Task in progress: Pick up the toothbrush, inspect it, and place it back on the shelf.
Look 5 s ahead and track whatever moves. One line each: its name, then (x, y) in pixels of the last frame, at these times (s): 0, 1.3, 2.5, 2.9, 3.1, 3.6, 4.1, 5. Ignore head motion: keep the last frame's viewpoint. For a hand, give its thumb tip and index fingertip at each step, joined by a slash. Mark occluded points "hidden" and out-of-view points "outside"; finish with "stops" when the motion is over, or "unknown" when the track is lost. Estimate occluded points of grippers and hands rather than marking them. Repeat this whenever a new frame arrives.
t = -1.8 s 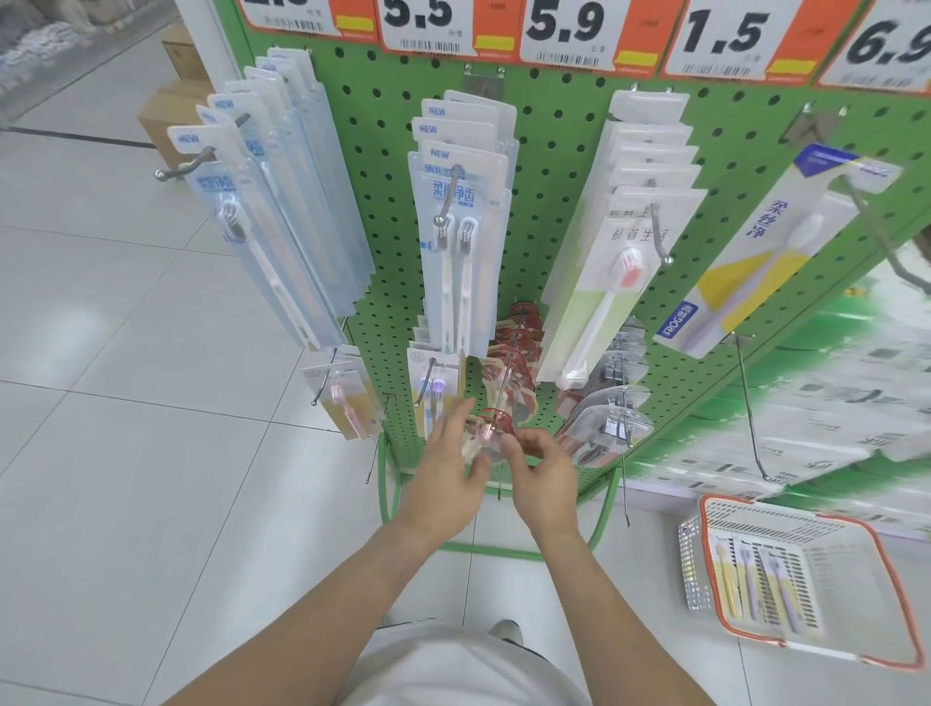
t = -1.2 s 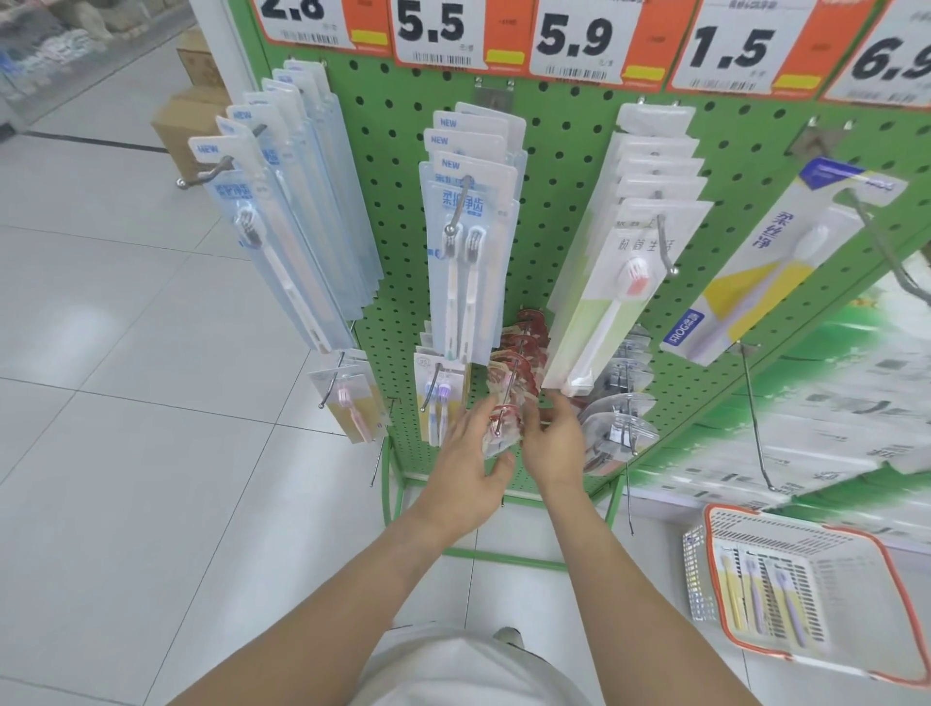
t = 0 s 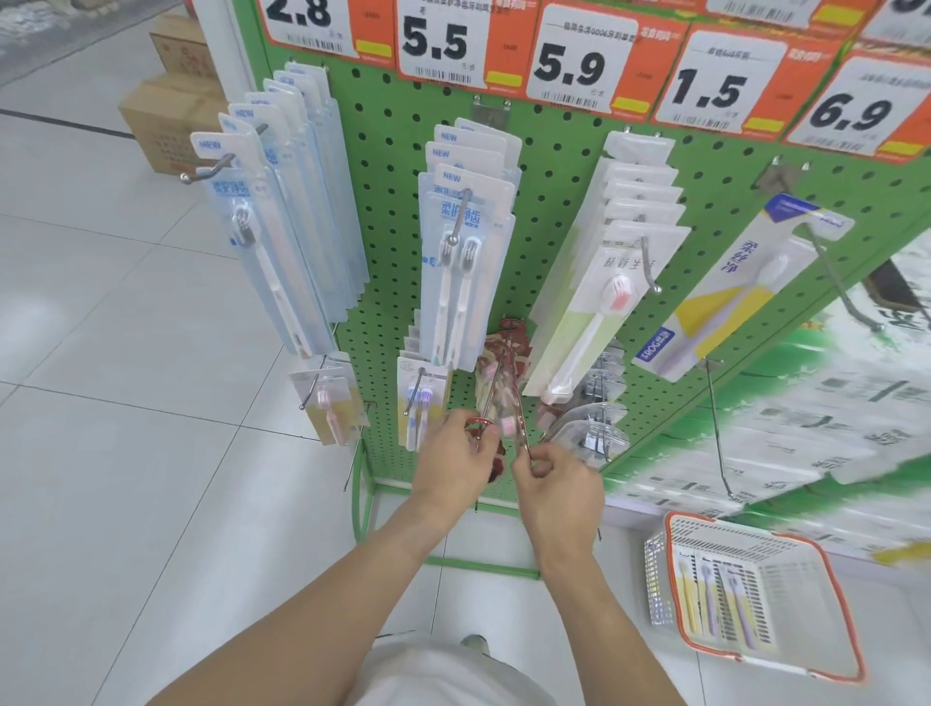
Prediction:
pink toothbrush in red and yellow pack: (521, 441) (430, 488) (410, 454) (413, 449) (406, 445) (384, 449) (392, 466) (414, 488)
pink toothbrush in red and yellow pack: (487, 441) (460, 452) stops
left hand: (495, 423)/(482, 419) (404, 450)/(409, 433) (377, 435)/(396, 425) (382, 442)/(404, 434) (374, 439)/(397, 431) (398, 433)/(391, 419) (371, 440)/(389, 431) (361, 422)/(409, 433)
right hand: (524, 452)/(523, 461) (452, 537)/(463, 541) (442, 553)/(445, 502) (445, 535)/(444, 500) (455, 517)/(450, 501) (436, 541)/(433, 511) (433, 537)/(453, 478) (438, 572)/(454, 541)

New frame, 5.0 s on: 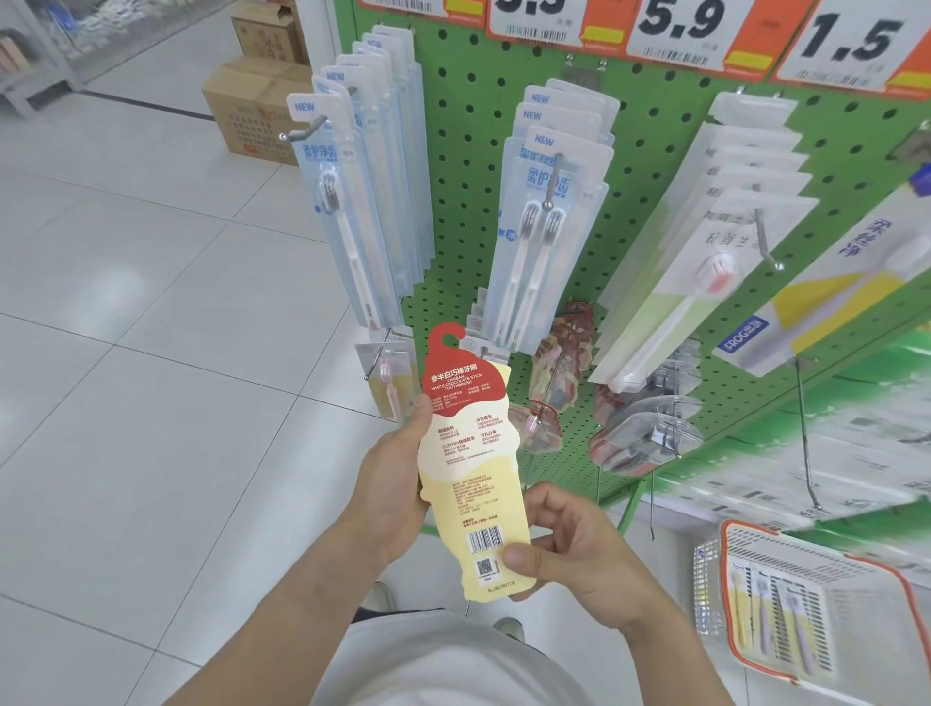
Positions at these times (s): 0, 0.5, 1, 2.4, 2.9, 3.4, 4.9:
pink toothbrush in red and yellow pack: (474, 466) (474, 464) (492, 455) (605, 446) (574, 424) (554, 424) hidden
left hand: (425, 395)/(471, 411) (422, 396)/(464, 408) (436, 390)/(494, 413) (529, 435)/(527, 407) (530, 423)/(531, 414) (496, 430)/(517, 415) (541, 420)/(545, 384)
right hand: (496, 551)/(510, 522) (510, 527)/(509, 524) (516, 526)/(507, 516) (612, 449)/(611, 434) (597, 431)/(578, 421) (583, 435)/(569, 411) (560, 377)/(557, 389)

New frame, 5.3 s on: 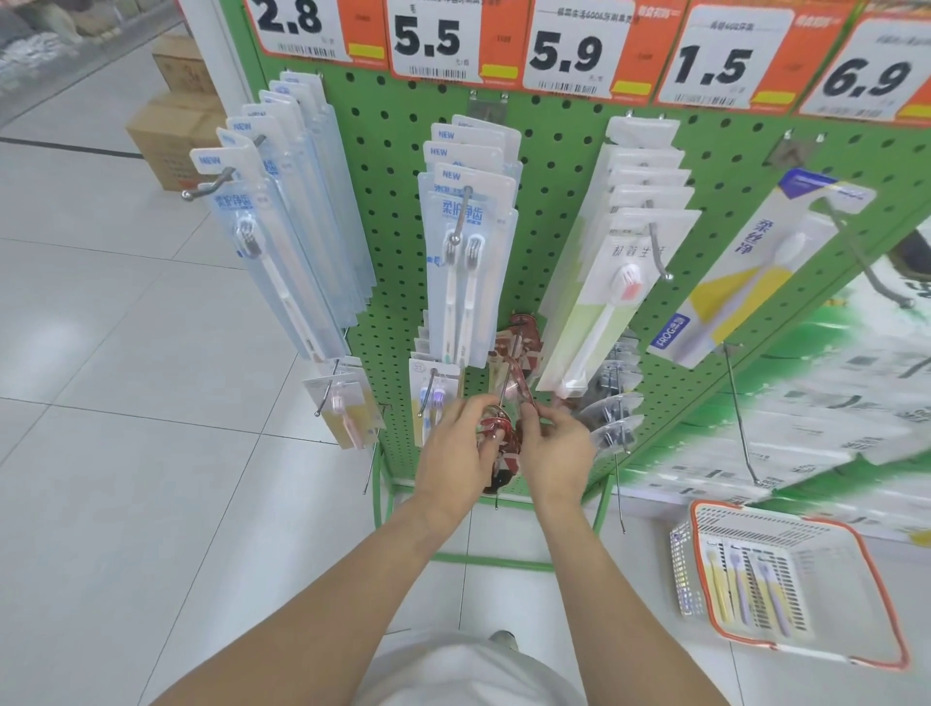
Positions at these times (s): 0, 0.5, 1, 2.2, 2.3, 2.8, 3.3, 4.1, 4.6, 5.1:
pink toothbrush in red and yellow pack: (525, 408) (546, 448) (529, 476) (426, 488) (421, 480) (425, 471) (420, 469) (394, 490) (405, 504) (408, 495)
left hand: (494, 433)/(497, 398) (485, 441)/(491, 400) (507, 493)/(491, 454) (398, 474)/(410, 475) (392, 469)/(403, 470) (401, 484)/(420, 480) (392, 481)/(401, 478) (370, 451)/(395, 447) (347, 428)/(419, 441) (355, 423)/(414, 437)
right hand: (531, 402)/(531, 407) (554, 439)/(548, 461) (566, 455)/(552, 461) (442, 561)/(442, 508) (444, 560)/(438, 518) (440, 558)/(439, 515) (446, 566)/(441, 526) (429, 564)/(436, 519) (435, 543)/(441, 506) (436, 531)/(440, 495)

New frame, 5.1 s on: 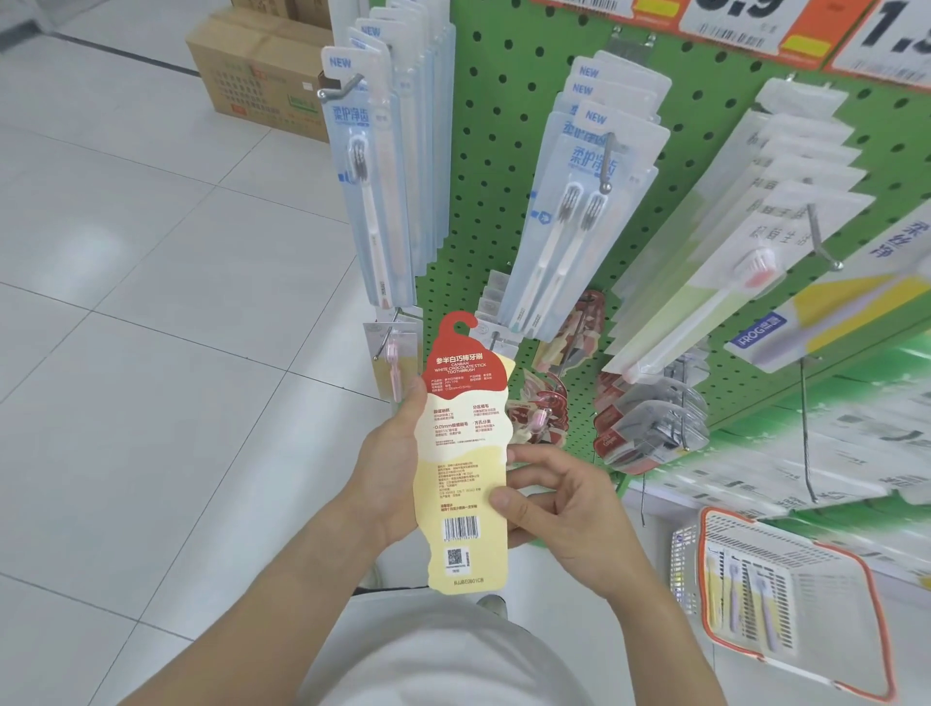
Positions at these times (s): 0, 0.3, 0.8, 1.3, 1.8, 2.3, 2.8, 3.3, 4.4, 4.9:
pink toothbrush in red and yellow pack: (464, 454) (465, 444) (482, 441) (554, 460) (608, 463) (561, 469) (544, 454) (559, 409) hidden hidden
left hand: (420, 374)/(471, 398) (420, 375)/(470, 401) (477, 417)/(469, 385) (568, 486)/(550, 426) (541, 443)/(547, 414) (547, 423)/(546, 400) (530, 422)/(551, 386) (560, 414)/(560, 365) (539, 410)/(560, 386) (539, 405)/(561, 381)
right hand: (494, 494)/(496, 459) (487, 562)/(485, 478) (514, 514)/(513, 482) (510, 514)/(511, 478) (623, 474)/(624, 488) (575, 471)/(580, 488) (548, 443)/(544, 464) (563, 417)/(571, 419) (585, 352)/(584, 372) (579, 335)/(575, 353)

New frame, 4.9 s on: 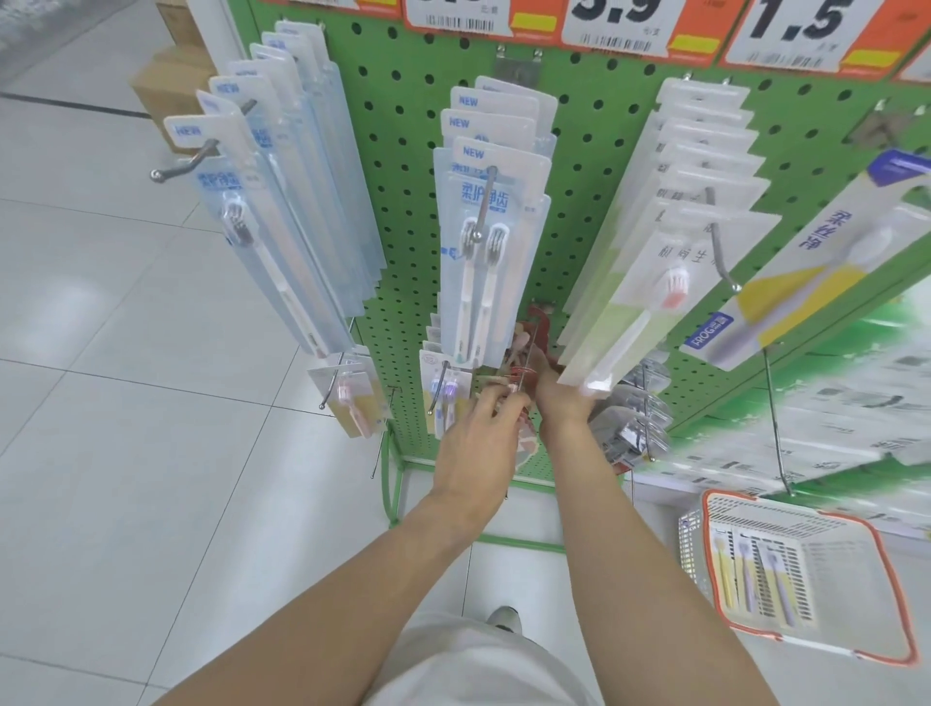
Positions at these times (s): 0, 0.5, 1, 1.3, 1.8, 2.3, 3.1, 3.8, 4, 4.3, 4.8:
pink toothbrush in red and yellow pack: (532, 357) (539, 393) (553, 436) (573, 452) (542, 512) (476, 533) (453, 501) (438, 492) (442, 492) (457, 472) (416, 482)
left hand: (502, 427)/(522, 399) (505, 430)/(520, 405) (509, 424)/(520, 387) (520, 419)/(520, 377) (495, 475)/(502, 446) (435, 453)/(457, 459) (416, 481)/(437, 468) (411, 484)/(425, 464) (414, 483)/(427, 466) (424, 489)/(408, 464) (385, 454)/(411, 445)
right hand: (540, 346)/(541, 363) (543, 384)/(540, 399) (561, 424)/(557, 436) (574, 450)/(571, 461) (557, 495)/(569, 510) (485, 514)/(489, 484) (468, 549)/(463, 532) (471, 593)/(460, 549) (472, 594)/(463, 552) (465, 575)/(471, 540) (431, 587)/(442, 553)

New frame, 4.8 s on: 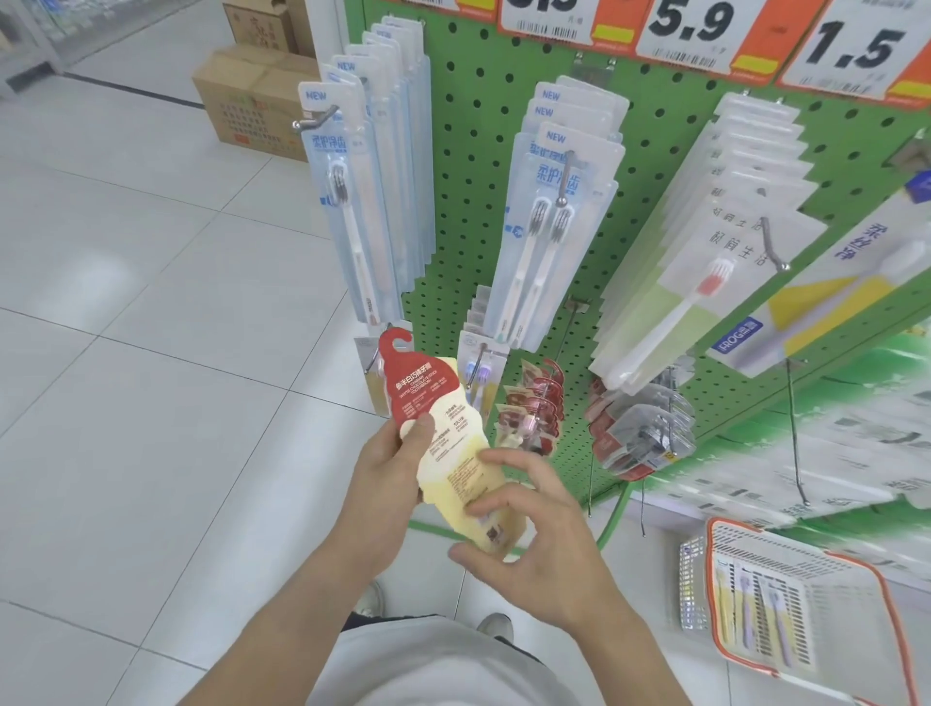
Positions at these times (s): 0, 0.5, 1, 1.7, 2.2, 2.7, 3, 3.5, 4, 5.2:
pink toothbrush in red and yellow pack: (452, 444) (448, 491) (456, 471) (465, 453) (485, 494) (518, 504) (516, 493) (529, 451) (544, 408) (535, 427)
left hand: (426, 416)/(450, 412) (418, 418)/(426, 415) (428, 436)/(435, 411) (433, 446)/(442, 425) (420, 404)/(448, 406) (542, 476)/(516, 428) (493, 442)/(504, 425) (504, 446)/(512, 405) (534, 441)/(536, 386) (609, 473)/(607, 458)
right hand: (460, 541)/(472, 511) (472, 538)/(478, 506) (488, 546)/(485, 480) (496, 551)/(494, 471) (532, 547)/(508, 519) (526, 478)/(529, 469) (531, 464)/(535, 452) (536, 438)/(539, 442) (541, 410)/(559, 406) (668, 449)/(690, 438)

